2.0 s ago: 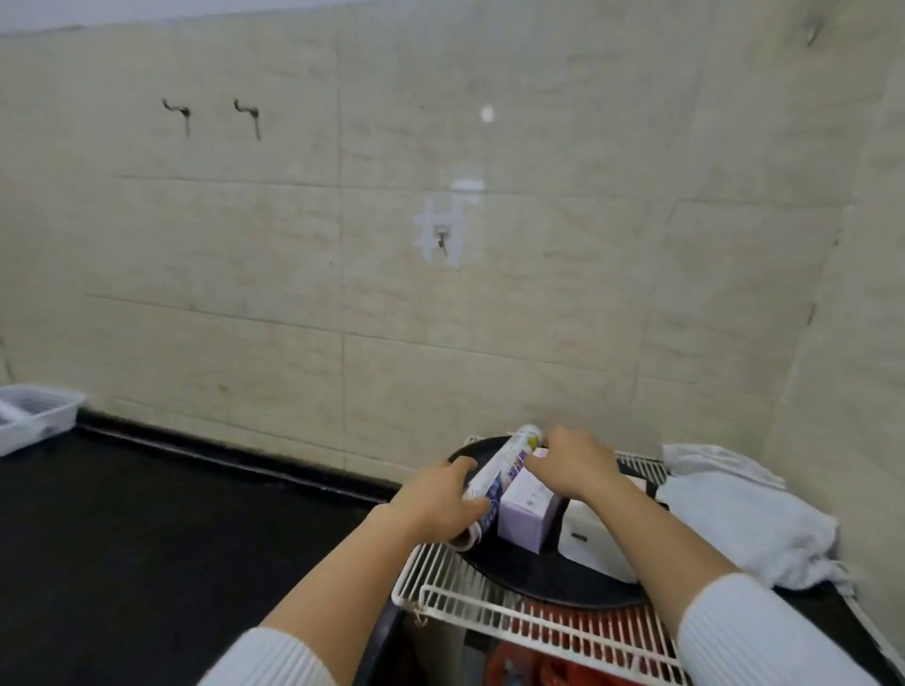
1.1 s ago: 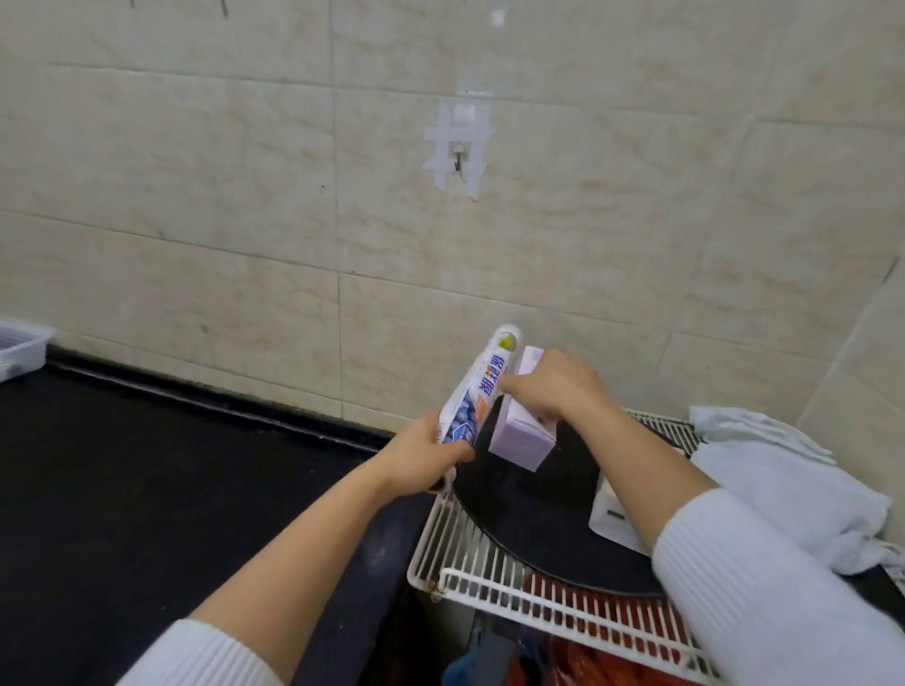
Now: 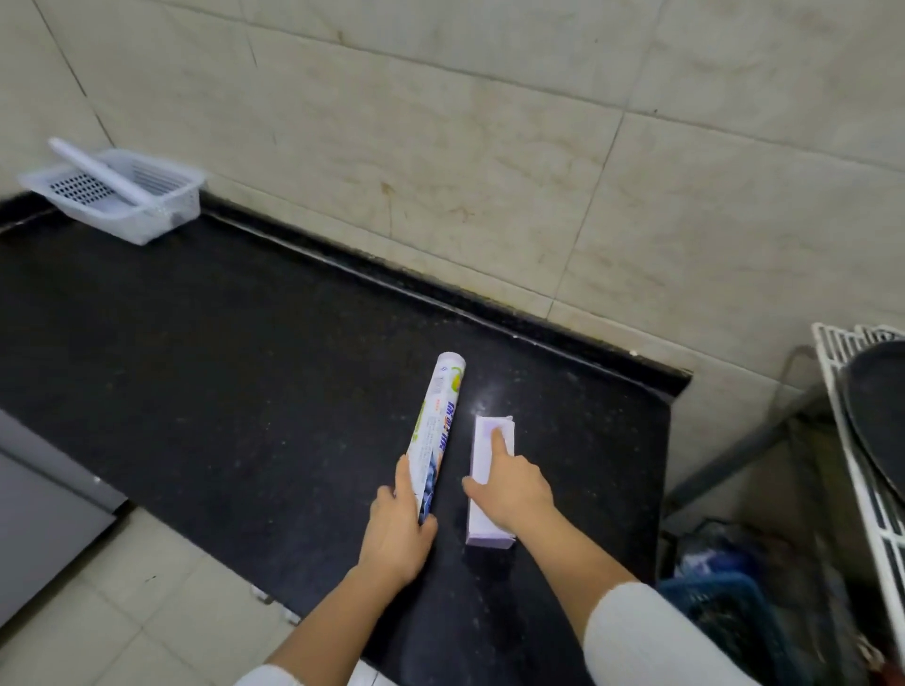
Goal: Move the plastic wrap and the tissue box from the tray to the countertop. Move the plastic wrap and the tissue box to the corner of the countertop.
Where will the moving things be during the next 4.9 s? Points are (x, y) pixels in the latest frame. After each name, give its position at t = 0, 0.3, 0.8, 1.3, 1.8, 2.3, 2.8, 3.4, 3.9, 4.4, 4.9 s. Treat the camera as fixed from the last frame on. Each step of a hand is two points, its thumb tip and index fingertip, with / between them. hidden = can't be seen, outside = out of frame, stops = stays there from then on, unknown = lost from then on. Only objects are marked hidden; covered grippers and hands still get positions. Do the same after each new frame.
printed plastic wrap sleeve: (433, 438) (434, 436) (435, 434) (435, 434) (435, 434) (435, 434) (435, 434) (435, 434) (420, 434) (159, 354) outside
purple cardboard box: (489, 478) (491, 479) (494, 471) (494, 471) (494, 471) (494, 471) (494, 471) (494, 471) (479, 457) (229, 358) (18, 311)
full white tissue pack: outside outside outside outside outside (655, 368) (568, 503) (581, 507) (581, 507) (581, 507) hidden
left hand: (429, 514)/(400, 454) (440, 510)/(390, 459) (693, 395)/(660, 342) outside/(904, 416) outside (535, 403)/(534, 375) (364, 479)/(356, 445) (384, 463)/(374, 440) (429, 486)/(400, 469) (185, 403)/(171, 399) outside
right hand: (467, 475)/(502, 426) (461, 469)/(501, 419) (765, 375)/(786, 338) outside outside (654, 354)/(697, 311) (534, 485)/(590, 461) (489, 450)/(519, 424) (463, 471)/(504, 423) (224, 363)/(259, 317) (15, 319)/(58, 282)

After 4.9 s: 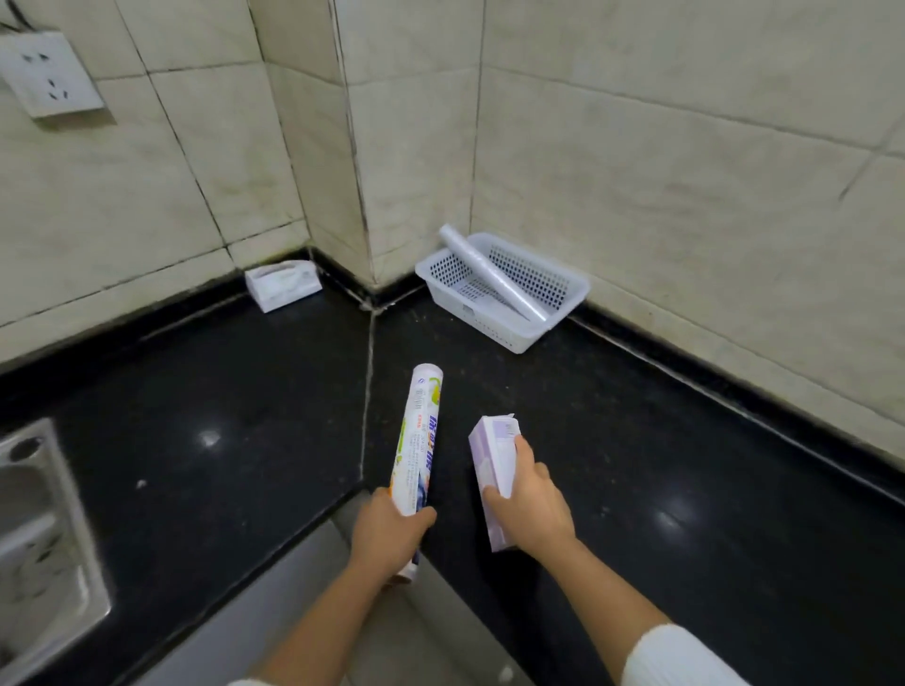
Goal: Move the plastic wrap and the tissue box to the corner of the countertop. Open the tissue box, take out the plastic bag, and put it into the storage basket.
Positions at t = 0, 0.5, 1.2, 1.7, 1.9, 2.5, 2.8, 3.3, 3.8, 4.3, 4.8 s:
printed plastic wrap sleeve: (414, 460) (408, 404) (421, 402) (400, 444) stops
purple cardboard box: (495, 474) (453, 374) (451, 368) (437, 328) (432, 337) (398, 340) (397, 338) (404, 317) (414, 304) stops
left hand: (431, 512)/(404, 504) (408, 407)/(380, 401) (407, 370)/(393, 348) (442, 342)/(437, 316) (429, 334)/(430, 312) (396, 310)/(426, 322) (419, 316)/(439, 313) (415, 334)/(428, 297) (421, 333)/(430, 266) (419, 326)/(424, 257) (419, 330)/(423, 268)
right hand: (491, 484)/(520, 434) (445, 382)/(472, 345) (447, 385)/(474, 367) (425, 354)/(454, 325) (443, 336)/(456, 317) (440, 295)/(432, 279) (439, 287)/(431, 280) (475, 287)/(468, 254) (428, 286)/(433, 285) (427, 292)/(433, 281) (457, 301)/(439, 286)

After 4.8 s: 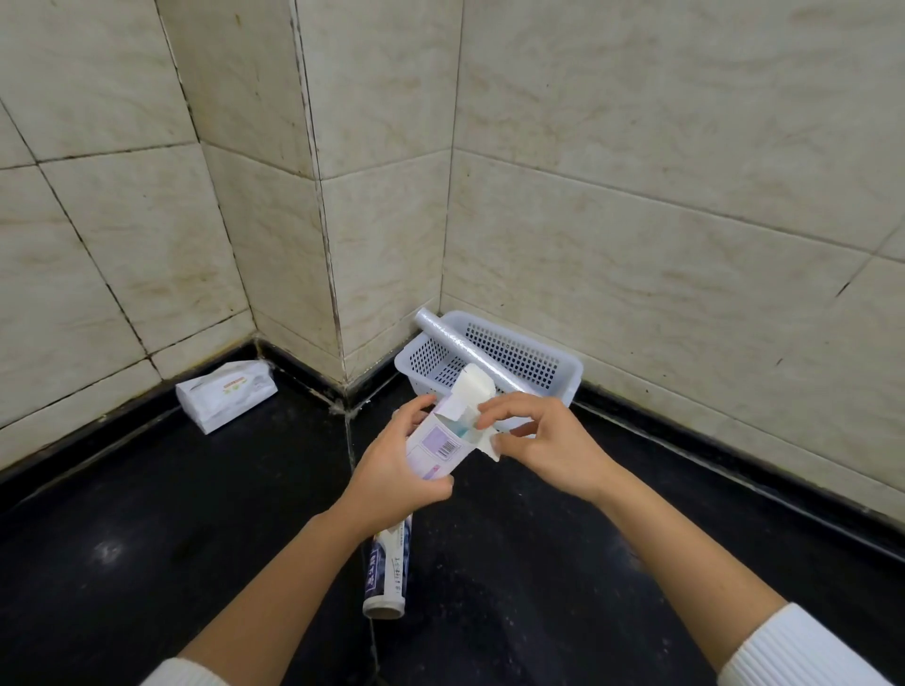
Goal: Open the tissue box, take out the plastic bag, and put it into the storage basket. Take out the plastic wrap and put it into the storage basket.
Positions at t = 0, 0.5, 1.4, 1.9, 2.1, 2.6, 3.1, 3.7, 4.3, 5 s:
printed plastic wrap sleeve: (387, 559) (387, 559) (387, 559) (387, 559) (387, 559) (387, 559) (387, 559) (400, 528) (404, 476) (396, 457)
purple cardboard box: (441, 444) (451, 458) (449, 449) (495, 522) stops
blue-striped zip bag bundle: (464, 426) (480, 435) (565, 359) (514, 370) (502, 370) (456, 380) (461, 381) stops
left hand: (452, 482)/(445, 400) (457, 499)/(462, 416) (467, 468)/(459, 404) (500, 534)/(528, 483) (522, 484)/(518, 448) (447, 393)/(428, 369) (420, 410)/(400, 385) (419, 523)/(383, 512) (389, 525)/(373, 472) (362, 509)/(363, 462)
right hand: (498, 444)/(475, 428) (473, 456)/(459, 423) (584, 355)/(584, 356) (528, 365)/(533, 369) (514, 364)/(517, 366) (465, 372)/(467, 382) (482, 391)/(495, 394) (438, 429)/(431, 432) (440, 384)/(449, 413) (617, 300)/(622, 341)

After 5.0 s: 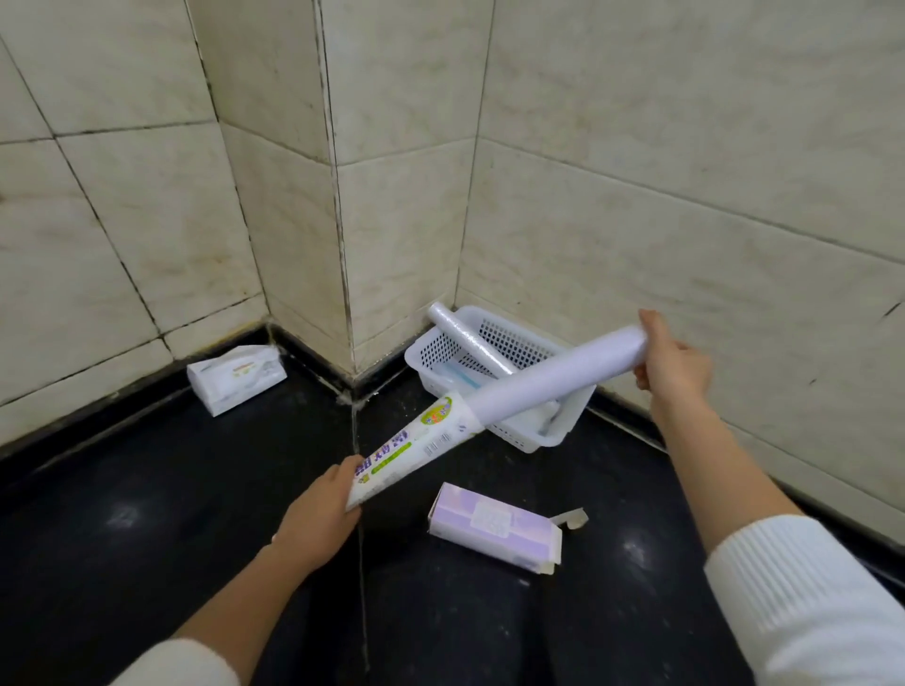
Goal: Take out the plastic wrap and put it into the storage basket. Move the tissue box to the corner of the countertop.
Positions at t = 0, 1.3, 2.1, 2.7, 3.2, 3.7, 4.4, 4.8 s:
printed plastic wrap sleeve: (400, 453) (426, 521) stops
pale lilac plastic wrap roll: (544, 382) (476, 351) (459, 373) stops
full white tissue pack: hidden hidden hidden outside outside outside outside (370, 575)
left hand: (362, 505)/(366, 457) (462, 390)/(433, 364) (550, 426)/(544, 403) outside outside outside outside/(486, 682) (267, 642)/(251, 600)
right hand: (642, 308)/(643, 351) (519, 387)/(535, 388) (599, 451)/(613, 437) outside outside outside outside/(672, 661) (377, 608)/(410, 514)

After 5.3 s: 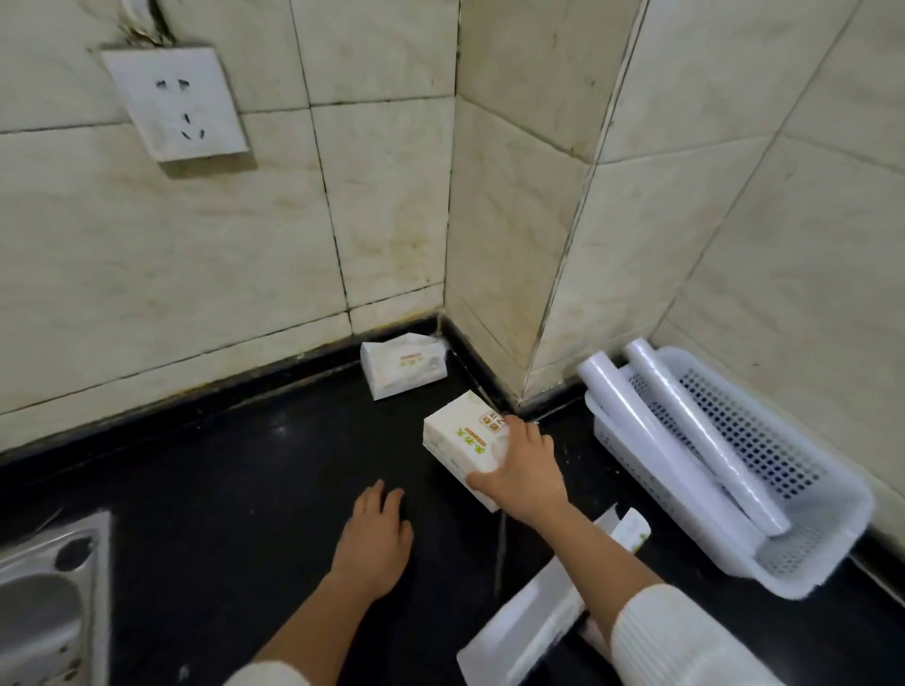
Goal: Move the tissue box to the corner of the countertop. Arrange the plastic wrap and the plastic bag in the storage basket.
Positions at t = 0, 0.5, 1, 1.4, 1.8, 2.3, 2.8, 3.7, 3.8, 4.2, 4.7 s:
pale lilac plastic wrap roll: (665, 450) (665, 450) (665, 450) (665, 450) (646, 439) (689, 407) (706, 393) (715, 398) stops
full white tissue pack: (470, 444) (451, 401) stops
blue-striped zip bag bundle: (642, 473) (642, 473) (642, 473) (642, 473) (642, 473) (642, 473) (642, 473) (643, 465) (640, 467) (643, 455) (682, 446)
left hand: (408, 515)/(396, 480) (415, 470)/(393, 434) (438, 454)/(434, 431) (589, 455)/(595, 442) (611, 424)/(624, 391) (615, 415)/(591, 367) (629, 422)/(600, 376) stops
right hand: (467, 473)/(505, 415) (443, 427)/(486, 383) (471, 421)/(505, 389) (643, 458)/(671, 432) (674, 473)/(680, 464) (704, 449)/(712, 436) (721, 425)/(734, 404) (688, 471)/(698, 476) (677, 460)/(685, 470) (671, 445)/(675, 455) (723, 433)/(752, 438)

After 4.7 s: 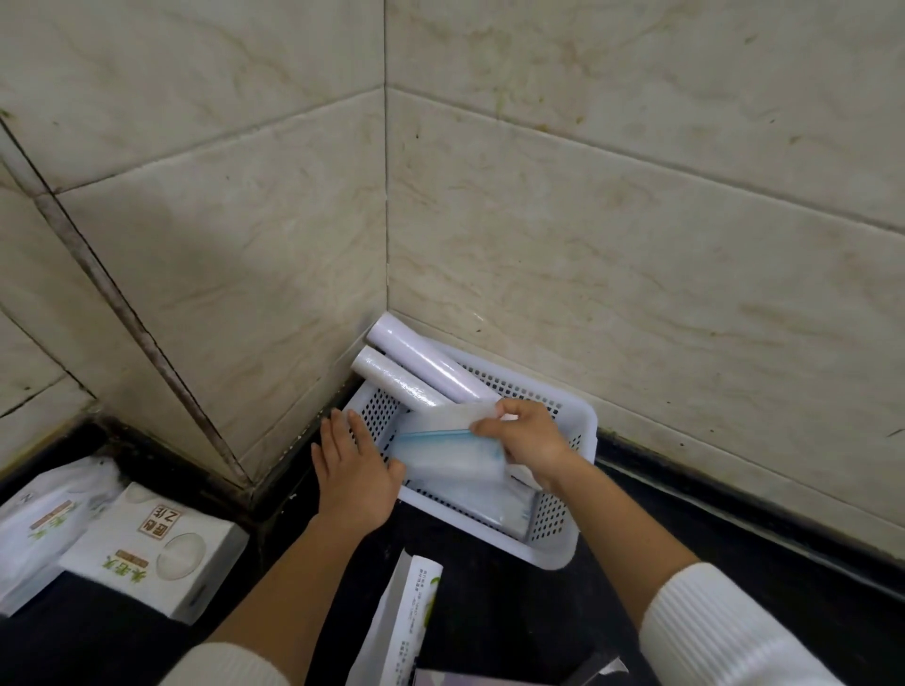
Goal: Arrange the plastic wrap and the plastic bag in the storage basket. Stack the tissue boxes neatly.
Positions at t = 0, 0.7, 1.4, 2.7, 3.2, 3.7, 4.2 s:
full white tissue pack: (154, 550) (154, 550) (154, 550) (149, 559) (140, 553) (95, 547) (55, 519)
opened crumpled tissue pack: (50, 526) (50, 526) (50, 526) (50, 526) (50, 523) outside outside
blue-striped zip bag bundle: (450, 443) (570, 439) (471, 488) (481, 481) stops
clear folded plastic bags: (488, 504) (481, 478) (404, 442) (404, 456) stops
left hand: (389, 455)/(345, 410) (505, 523)/(521, 511) (402, 465)/(405, 480) (69, 609)/(86, 574) (17, 585)/(15, 557) outside outside
right hand: (470, 429)/(493, 425) (593, 422)/(621, 426) (518, 496)/(533, 494) (165, 566)/(192, 534) (154, 606)/(158, 511) (155, 532)/(86, 502) (110, 498)/(93, 480)

